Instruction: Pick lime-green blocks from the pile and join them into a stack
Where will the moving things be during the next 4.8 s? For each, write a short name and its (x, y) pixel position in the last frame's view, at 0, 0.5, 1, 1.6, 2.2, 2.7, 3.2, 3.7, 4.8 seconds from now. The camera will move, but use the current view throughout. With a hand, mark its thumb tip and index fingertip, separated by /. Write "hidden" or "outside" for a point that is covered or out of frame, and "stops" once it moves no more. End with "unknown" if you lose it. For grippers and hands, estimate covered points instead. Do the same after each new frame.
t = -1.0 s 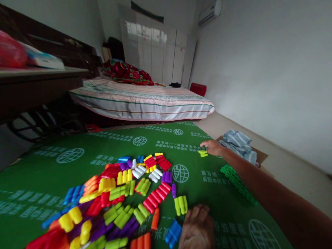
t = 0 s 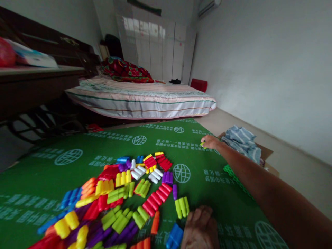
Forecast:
lime-green block: (182, 207) (182, 207) (182, 207) (193, 183) (208, 152) (207, 148) (207, 148) (207, 152) (207, 152)
left hand: (215, 226)/(215, 222) (217, 226)/(217, 224) (221, 241)/(219, 225) (218, 233)/(218, 224) (217, 226)/(217, 221) (216, 225)/(217, 220) (217, 227)/(217, 220) (218, 233)/(218, 223) (226, 241)/(222, 228)
right hand: (203, 146)/(201, 144) (202, 145)/(201, 143) (183, 182)/(184, 180) (198, 184)/(192, 187) (209, 156)/(208, 151) (209, 152)/(208, 146) (209, 152)/(208, 146) (196, 163)/(194, 156) (154, 175)/(145, 174)

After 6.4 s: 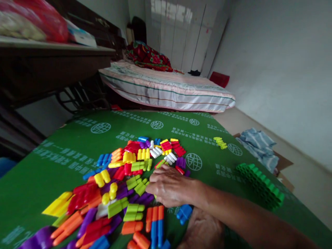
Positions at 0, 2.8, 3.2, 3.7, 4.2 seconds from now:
right hand: (156, 198)/(155, 196) (117, 219)/(120, 221) outside (67, 234)/(72, 235) (165, 159)/(162, 164)

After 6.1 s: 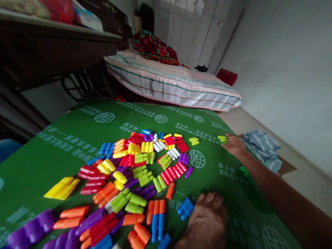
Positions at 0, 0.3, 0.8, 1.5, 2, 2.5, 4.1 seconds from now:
lime-green block: (141, 158) (141, 158) (138, 161) (218, 154) (221, 155) (226, 144) (227, 147)
lime-green block: (136, 204) (136, 204) (136, 204) (136, 204) (136, 204) (136, 204) (172, 182)
left hand: (229, 228)/(226, 213) (229, 230)/(225, 215) (223, 225)/(217, 209) (227, 227)/(226, 215) (225, 220)/(224, 207) (227, 223)/(226, 209) unknown
right hand: (221, 144)/(223, 136) (175, 161)/(171, 159) (146, 164)/(142, 165) (222, 156)/(213, 155) (221, 157)/(220, 156) (227, 148)/(228, 137) (182, 179)/(174, 185)

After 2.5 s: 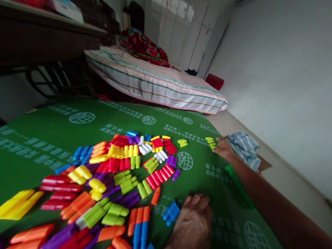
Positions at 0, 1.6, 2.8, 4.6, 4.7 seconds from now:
lime-green block: (116, 214) (157, 189) (211, 151) (217, 152) (217, 152)
right hand: (214, 150)/(215, 140) (168, 185)/(160, 191) (212, 156)/(212, 152) (207, 138)/(205, 137) (207, 139)/(206, 138)

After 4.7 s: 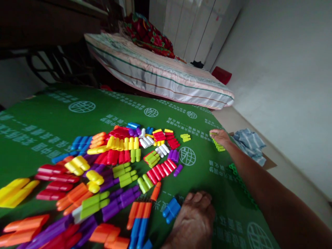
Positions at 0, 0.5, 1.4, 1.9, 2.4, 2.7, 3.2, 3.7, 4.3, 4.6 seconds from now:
lime-green block: (185, 138) (185, 138) (185, 138) (185, 138) (185, 138) (183, 137) (214, 132) (213, 134) (212, 135) (214, 137)
left hand: (214, 221)/(214, 208) (211, 220)/(215, 208) (210, 219)/(214, 210) (210, 220)/(214, 209) (212, 223)/(213, 210) (212, 223)/(213, 208) (212, 224)/(214, 211) (213, 224)/(214, 210) (215, 229)/(214, 217) (215, 231)/(213, 218)
right hand: (211, 135)/(209, 133) (216, 141)/(218, 133) (220, 153)/(220, 141) (219, 150)/(220, 139) (198, 141)/(197, 135) (182, 140)/(182, 137) (214, 134)/(214, 132) (215, 136)/(215, 135) (209, 135)/(211, 133) (161, 162)/(158, 160)

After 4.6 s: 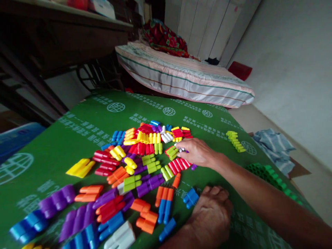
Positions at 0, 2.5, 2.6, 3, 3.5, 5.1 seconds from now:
lime-green block: (154, 167) (154, 167) (154, 167) (165, 164) (180, 161) hidden
left hand: (232, 220)/(229, 210) (233, 226)/(230, 212) (233, 225)/(229, 213) (238, 233)/(233, 218) (224, 214)/(228, 205) (229, 215)/(231, 204)
right hand: (180, 154)/(177, 152) (218, 138)/(217, 134) (193, 152)/(189, 148) (149, 171)/(149, 171) (181, 165)/(177, 162) unknown

